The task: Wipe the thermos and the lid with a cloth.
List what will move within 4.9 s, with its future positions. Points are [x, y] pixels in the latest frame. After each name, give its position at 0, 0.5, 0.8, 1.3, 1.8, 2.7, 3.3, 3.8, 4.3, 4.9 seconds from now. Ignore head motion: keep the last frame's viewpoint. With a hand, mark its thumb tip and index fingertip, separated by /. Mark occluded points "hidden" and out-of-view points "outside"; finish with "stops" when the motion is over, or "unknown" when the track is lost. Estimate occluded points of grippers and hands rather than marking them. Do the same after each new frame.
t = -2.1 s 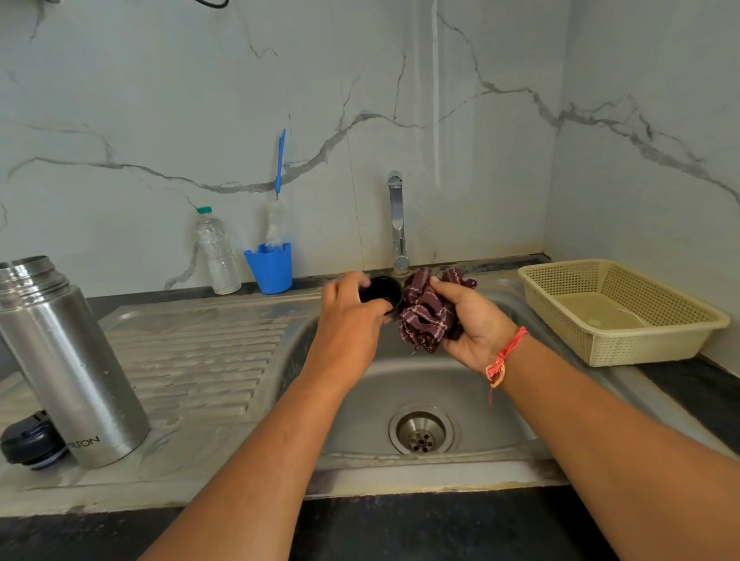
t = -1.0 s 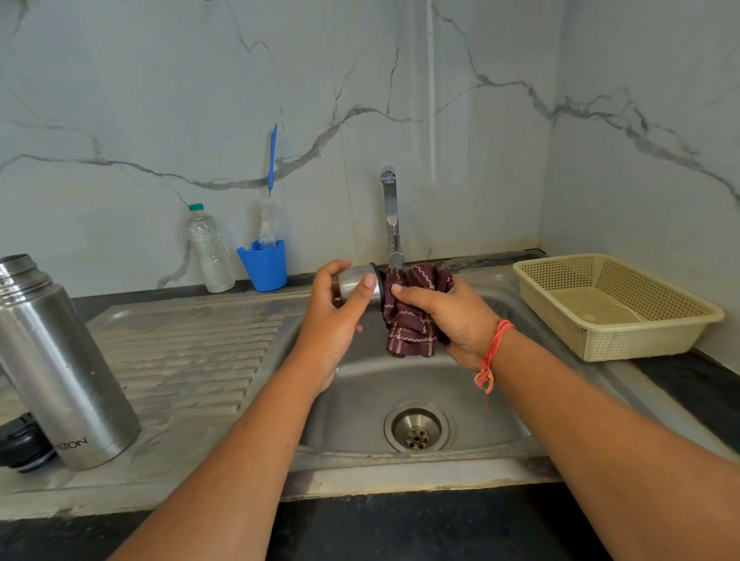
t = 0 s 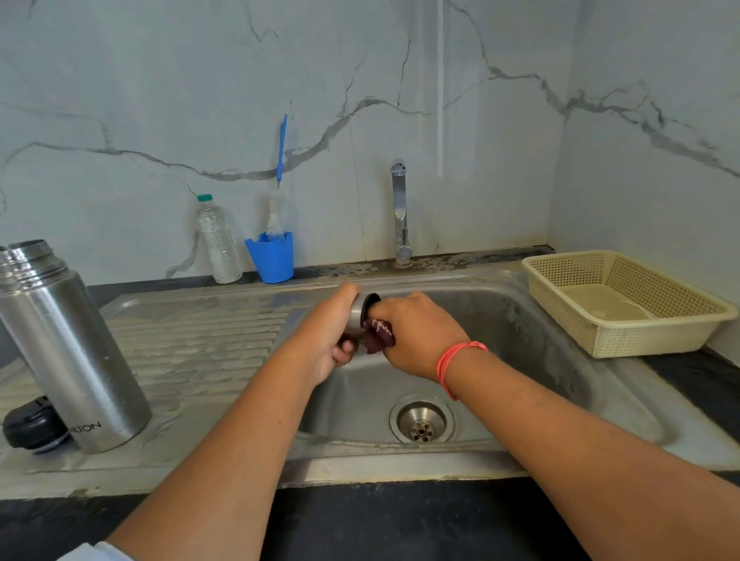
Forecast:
steel thermos cup lid: [362, 315] [389, 293] [383, 284] [396, 284] [383, 291] [370, 290] [313, 317] [200, 356] [170, 403] [193, 408]
maroon checked cloth: [377, 334] [424, 318] [408, 305] [448, 310] [427, 313] [442, 301] [429, 344] [427, 357] [424, 364] [426, 366]
left hand: [359, 291]/[362, 314] [380, 261]/[394, 275] [363, 259]/[406, 302] [403, 310]/[403, 257] [390, 291]/[399, 289] [385, 297]/[369, 261] [343, 329]/[320, 291] [237, 367]/[194, 335] [205, 416]/[167, 375] [227, 413]/[194, 366]
right hand: [383, 339]/[366, 333] [385, 291]/[378, 295] [395, 323]/[389, 306] [412, 279]/[390, 282] [395, 325]/[393, 310] [417, 281]/[418, 276] [381, 337]/[384, 323] [380, 344]/[383, 326] [384, 350]/[386, 332] [385, 350]/[386, 332]

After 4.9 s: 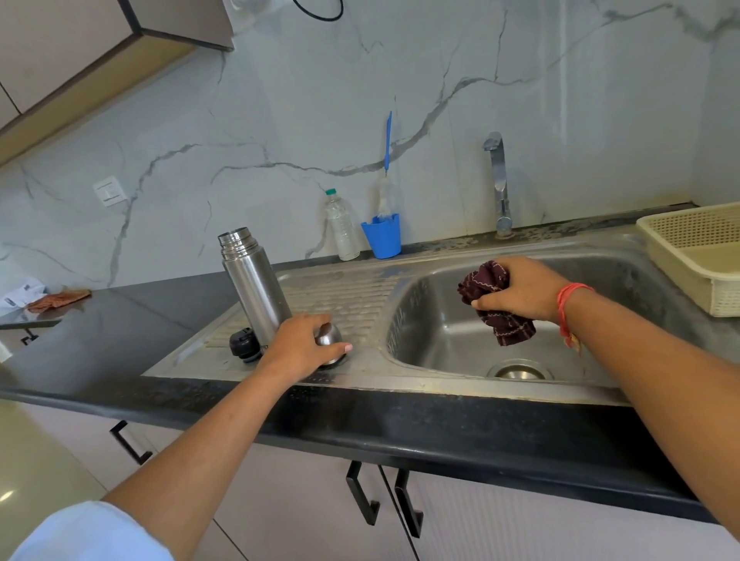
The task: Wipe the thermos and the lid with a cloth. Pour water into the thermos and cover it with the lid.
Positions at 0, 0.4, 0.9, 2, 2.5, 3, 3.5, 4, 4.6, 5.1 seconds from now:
maroon checked cloth: [495, 302] [484, 291] [493, 274] [636, 159] [733, 192] outside outside stops
left hand: [351, 345]/[329, 312] [365, 320]/[338, 291] [501, 240]/[500, 247] [679, 165]/[692, 129] [728, 247]/[702, 230] [702, 253]/[715, 232] [500, 208]/[477, 188] [307, 198]/[302, 173] [235, 222]/[236, 218] [268, 228]/[266, 215]
right hand: [473, 303]/[474, 289] [465, 288]/[468, 273] [494, 238]/[483, 246] [615, 120]/[611, 151] outside outside/[714, 242] [515, 182]/[521, 173] [326, 197]/[334, 192] [304, 218]/[312, 212] [329, 207]/[326, 195]

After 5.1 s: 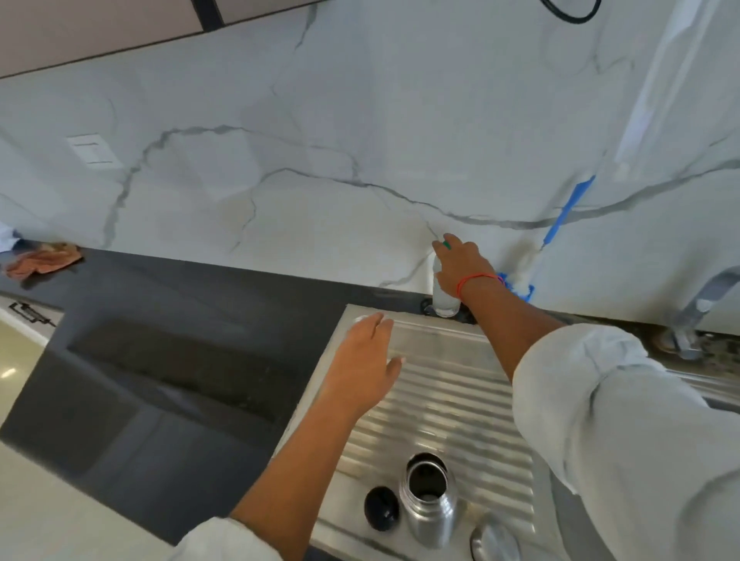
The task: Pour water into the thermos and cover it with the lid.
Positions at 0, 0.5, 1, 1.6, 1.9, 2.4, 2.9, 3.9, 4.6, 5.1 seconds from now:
clear plastic water bottle: [445, 287] [448, 298] [419, 278] [402, 316] [384, 342] [360, 400] [365, 422] [365, 420] [360, 406] [357, 397]
green bottle cap: [446, 244] [450, 272] [418, 227] [408, 272] [402, 301] [387, 367] [407, 402] hidden hidden hidden
left hand: [403, 353]/[388, 314] [417, 332]/[405, 294] [438, 296]/[404, 252] [416, 347]/[393, 284] [406, 373]/[389, 299] [383, 434]/[375, 363] [373, 465]/[376, 400] [364, 462]/[396, 403] [368, 447]/[408, 398] [363, 437]/[407, 393]
right hand: [447, 271]/[439, 244] [445, 277]/[455, 265] [393, 225]/[422, 238] [406, 226]/[451, 276] [368, 251]/[407, 283] [390, 379]/[367, 360] [407, 413]/[389, 390] [393, 517]/[442, 450] [397, 513]/[442, 451] [398, 513]/[444, 449]

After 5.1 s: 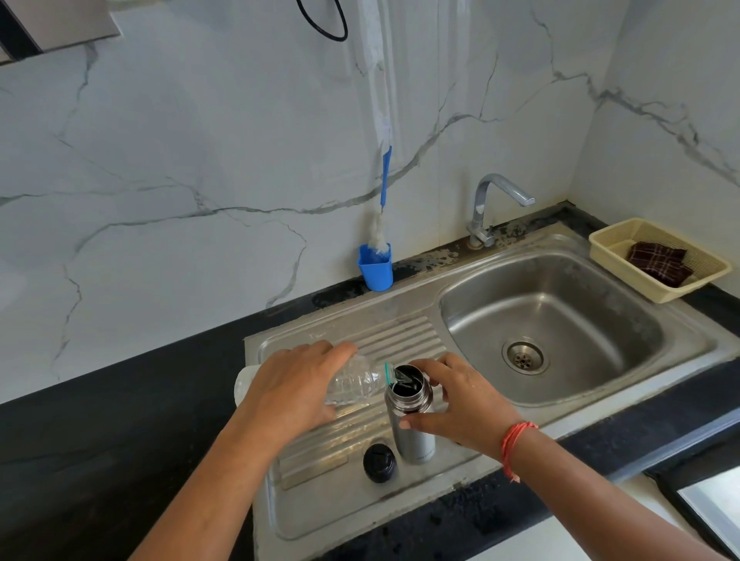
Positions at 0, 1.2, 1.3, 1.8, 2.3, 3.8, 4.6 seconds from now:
clear plastic water bottle: [314, 383] [313, 377] [314, 375] [313, 374] [314, 370] [310, 359] [310, 345]
left hand: [343, 397]/[358, 337] [337, 393]/[361, 333] [337, 392]/[361, 332] [334, 392]/[362, 332] [336, 388]/[365, 330] [327, 377]/[360, 323] [314, 367]/[362, 328]

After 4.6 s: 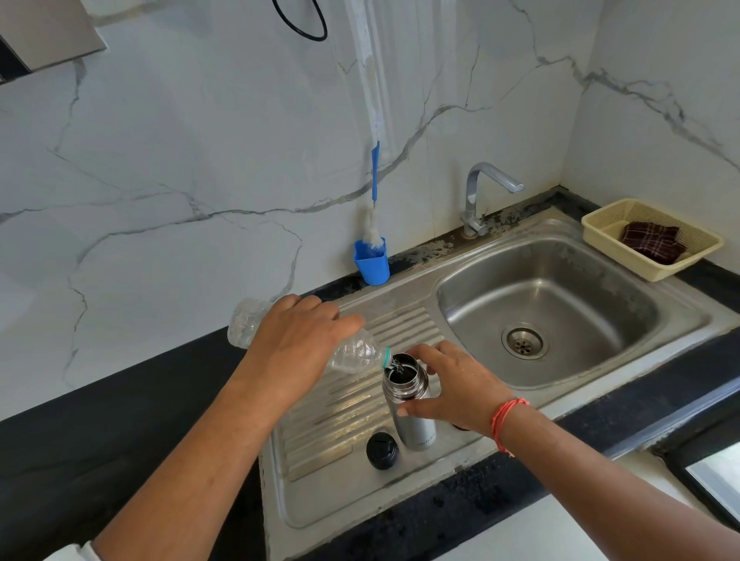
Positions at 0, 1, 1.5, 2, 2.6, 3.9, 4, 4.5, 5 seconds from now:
clear plastic water bottle: [306, 339] [317, 325] [316, 322] [334, 328] [325, 334] [331, 291] [324, 280] [320, 264] [317, 267]
green bottle cap: hidden hidden hidden hidden [360, 276] [360, 264] [326, 242] [308, 235] [303, 240]
left hand: [312, 360]/[356, 320] [314, 337]/[365, 315] [313, 336]/[364, 310] [359, 351]/[359, 295] [352, 346]/[348, 291] [356, 306]/[335, 260] [351, 287]/[315, 251] [335, 264]/[306, 251] [330, 269]/[302, 257]
right hand: [400, 407]/[401, 352] [399, 407]/[401, 349] [400, 408]/[411, 349] [401, 293]/[388, 283] [364, 286]/[348, 261] [380, 255]/[373, 279] [379, 264]/[377, 280] [392, 300]/[392, 312] [381, 298]/[387, 288]

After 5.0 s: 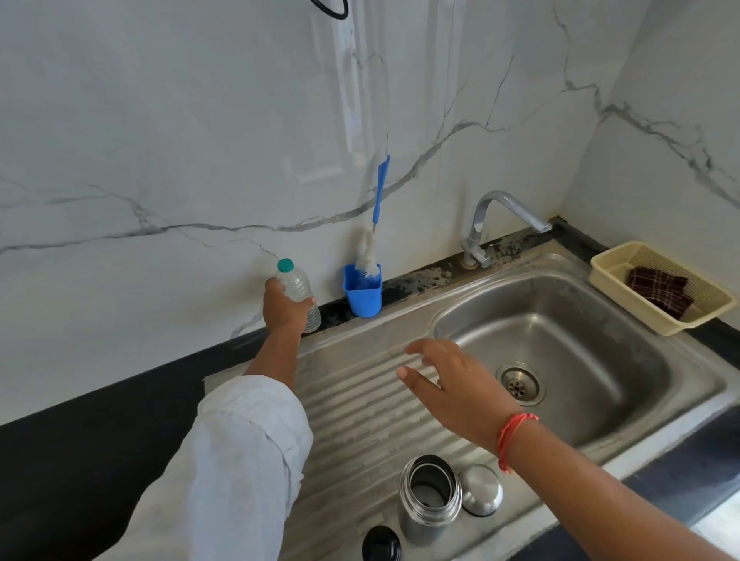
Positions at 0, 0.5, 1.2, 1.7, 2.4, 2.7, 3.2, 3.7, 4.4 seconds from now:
black thermos stopper: [382, 545] [382, 545] [381, 552] [353, 505] [418, 458] [427, 469] stops
left hand: [315, 299]/[281, 282] [319, 294]/[271, 284] outside/[383, 523] [375, 524]/[352, 497] [447, 489]/[420, 441] [455, 511]/[428, 448] [450, 517]/[428, 455] [483, 496]/[424, 450] [420, 515]/[433, 446]
right hand: [399, 367]/[400, 347] [398, 356]/[406, 320] [435, 472]/[414, 435] [424, 541]/[410, 437] [423, 536]/[426, 416] [423, 537]/[431, 415] [428, 538]/[435, 428] [432, 533]/[436, 439] [424, 538]/[434, 440]

